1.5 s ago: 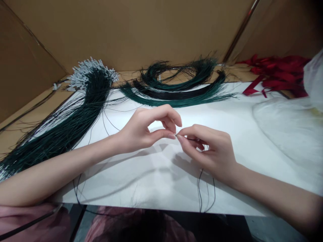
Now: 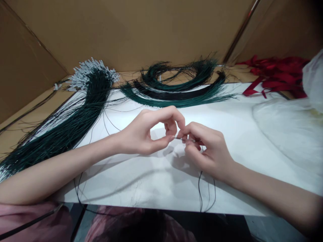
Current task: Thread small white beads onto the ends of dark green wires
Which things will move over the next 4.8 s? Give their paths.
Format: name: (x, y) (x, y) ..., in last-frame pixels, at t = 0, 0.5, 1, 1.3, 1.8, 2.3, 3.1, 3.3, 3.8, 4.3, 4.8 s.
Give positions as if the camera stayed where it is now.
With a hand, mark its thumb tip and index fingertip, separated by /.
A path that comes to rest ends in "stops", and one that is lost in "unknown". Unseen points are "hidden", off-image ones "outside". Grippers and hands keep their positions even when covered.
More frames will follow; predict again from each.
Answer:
small white bead: hidden hidden hidden (162, 121) (172, 132) (173, 134) stops
left hand: (170, 141)/(181, 132) (165, 121)/(168, 117) (161, 121)/(160, 119) (161, 119)/(159, 120) (175, 136)/(173, 125) (175, 140)/(175, 125) (175, 141)/(176, 124) (176, 141)/(177, 125) (178, 140)/(179, 126) stops
right hand: (190, 143)/(182, 143) (184, 138)/(185, 147) (183, 137)/(185, 146) (181, 137)/(183, 145) (181, 135)/(181, 141) (181, 135)/(182, 142) (182, 137)/(183, 144) stops

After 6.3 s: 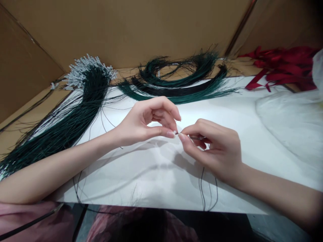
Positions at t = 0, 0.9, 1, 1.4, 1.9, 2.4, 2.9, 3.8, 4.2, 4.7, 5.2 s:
dark green looped wire: (202, 176) (202, 176) (202, 176) (202, 177) (202, 177) (201, 177) (194, 171) (195, 174) stops
small white bead: (175, 132) (175, 133) (175, 133) (175, 133) (175, 126) (179, 134) (177, 139) (168, 145) stops
left hand: (177, 142)/(177, 121) (178, 138)/(180, 122) (178, 138)/(180, 123) (180, 139)/(180, 123) (178, 132)/(180, 128) (179, 139)/(179, 137) (177, 143)/(175, 142) (171, 152)/(169, 135) stops
right hand: (182, 135)/(184, 144) (183, 136)/(184, 145) (184, 136)/(184, 145) (183, 136)/(184, 145) (187, 136)/(191, 148) (185, 137)/(189, 147) (181, 139)/(185, 147) (176, 146)/(179, 154) stops

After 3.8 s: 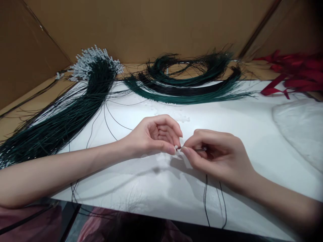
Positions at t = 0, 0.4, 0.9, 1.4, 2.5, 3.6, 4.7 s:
left hand: (179, 156)/(178, 136) (180, 156)/(180, 137) (180, 156)/(180, 137) (180, 156)/(180, 137) (179, 156)/(180, 136) (180, 154)/(180, 138) (180, 149)/(179, 142)
right hand: (185, 149)/(188, 159) (184, 150)/(188, 160) (184, 150)/(188, 160) (185, 151)/(189, 161) (185, 150)/(189, 161) (184, 147)/(185, 156) (184, 143)/(185, 152)

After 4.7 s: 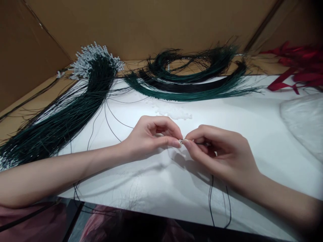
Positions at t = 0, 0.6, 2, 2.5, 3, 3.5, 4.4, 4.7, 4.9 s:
small white bead: (181, 142) (182, 142) (182, 135) (183, 137) stops
left hand: (182, 147)/(181, 140) (183, 147)/(180, 141) (185, 141)/(181, 138) stops
right hand: (186, 141)/(187, 150) (188, 141)/(188, 151) (191, 138)/(196, 150) (190, 139)/(194, 151) (191, 139)/(194, 151) (190, 139)/(192, 151) stops

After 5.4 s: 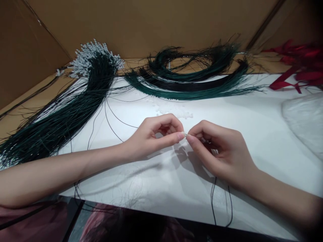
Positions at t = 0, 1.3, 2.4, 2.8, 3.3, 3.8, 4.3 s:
small white bead: hidden hidden hidden hidden (169, 118) (176, 122) (178, 134)
left hand: (188, 140)/(182, 137) (187, 138)/(180, 139) (169, 113)/(170, 112) (168, 115)/(169, 115) (167, 116)/(164, 117) (175, 121)/(174, 121) (181, 139)/(179, 125)
right hand: (190, 138)/(193, 147) (187, 138)/(194, 144) (189, 139)/(191, 147) (187, 141)/(187, 150) (187, 141)/(187, 150) (188, 139)/(190, 149) (188, 137)/(189, 145)

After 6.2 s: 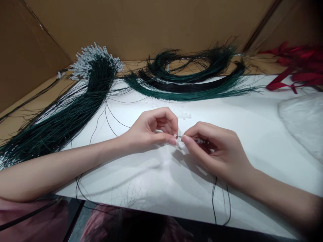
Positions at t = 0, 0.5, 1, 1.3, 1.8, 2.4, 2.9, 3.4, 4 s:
left hand: (178, 147)/(173, 132) (178, 146)/(176, 130) (178, 146)/(178, 129) (179, 147)/(178, 131) (183, 150)/(178, 133) (185, 152)/(180, 135) stops

